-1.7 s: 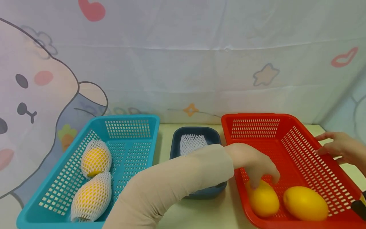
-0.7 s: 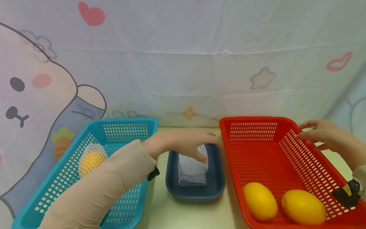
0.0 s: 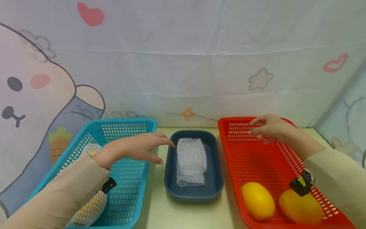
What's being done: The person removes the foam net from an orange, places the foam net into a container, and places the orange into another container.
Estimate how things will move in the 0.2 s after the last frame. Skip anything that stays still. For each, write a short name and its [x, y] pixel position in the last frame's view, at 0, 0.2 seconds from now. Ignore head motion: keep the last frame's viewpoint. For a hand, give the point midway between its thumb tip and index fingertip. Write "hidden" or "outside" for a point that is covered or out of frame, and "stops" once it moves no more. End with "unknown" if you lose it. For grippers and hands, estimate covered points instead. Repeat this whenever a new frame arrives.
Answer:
left hand: [169, 152] [162, 149]
right hand: [242, 128] [232, 130]

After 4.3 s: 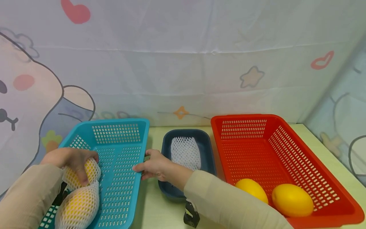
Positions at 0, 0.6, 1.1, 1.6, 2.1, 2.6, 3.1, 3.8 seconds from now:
orange: [82, 172] [81, 173] [83, 165] [93, 152] [108, 141] [119, 139] [133, 134] [162, 130]
white foam net: [83, 172] [81, 174] [84, 166] [94, 154] [109, 143] [121, 140] [135, 135] [163, 130]
left hand: [97, 170] [96, 169] [98, 161] [107, 148] [119, 138] [129, 134] [140, 126] [160, 119]
right hand: [137, 160] [138, 159] [137, 159] [137, 159] [137, 159] [138, 159] [137, 159] [142, 152]

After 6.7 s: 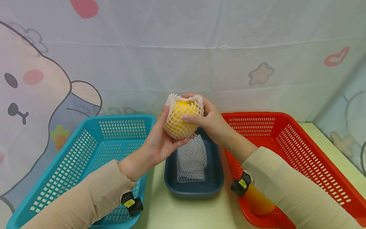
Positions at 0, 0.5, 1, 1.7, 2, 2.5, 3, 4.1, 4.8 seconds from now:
white foam net: [184, 116] [183, 116] [183, 116] [184, 116] [184, 115] [187, 113] [188, 112] [187, 113] [190, 111]
right hand: [183, 107] [183, 106] [184, 108] [187, 103] [189, 102] [191, 99] [193, 97] [185, 106] [190, 99]

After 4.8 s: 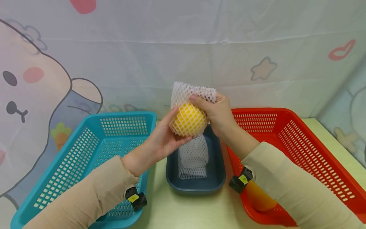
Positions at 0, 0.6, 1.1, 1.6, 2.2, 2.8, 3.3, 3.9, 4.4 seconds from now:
white foam net: [191, 107] [191, 106] [190, 106] [189, 105] [193, 102] [196, 98] [197, 95] [200, 92] [202, 88]
right hand: [191, 96] [191, 94] [185, 103] [187, 99] [190, 95] [194, 90] [195, 88] [199, 85] [202, 82]

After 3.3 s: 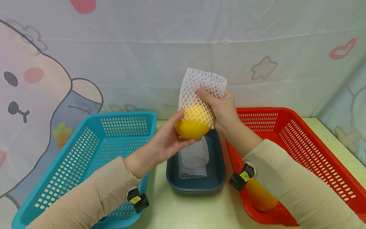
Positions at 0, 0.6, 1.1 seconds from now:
white foam net: [200, 95] [203, 91] [205, 88]
right hand: [198, 88] [202, 85] [205, 81]

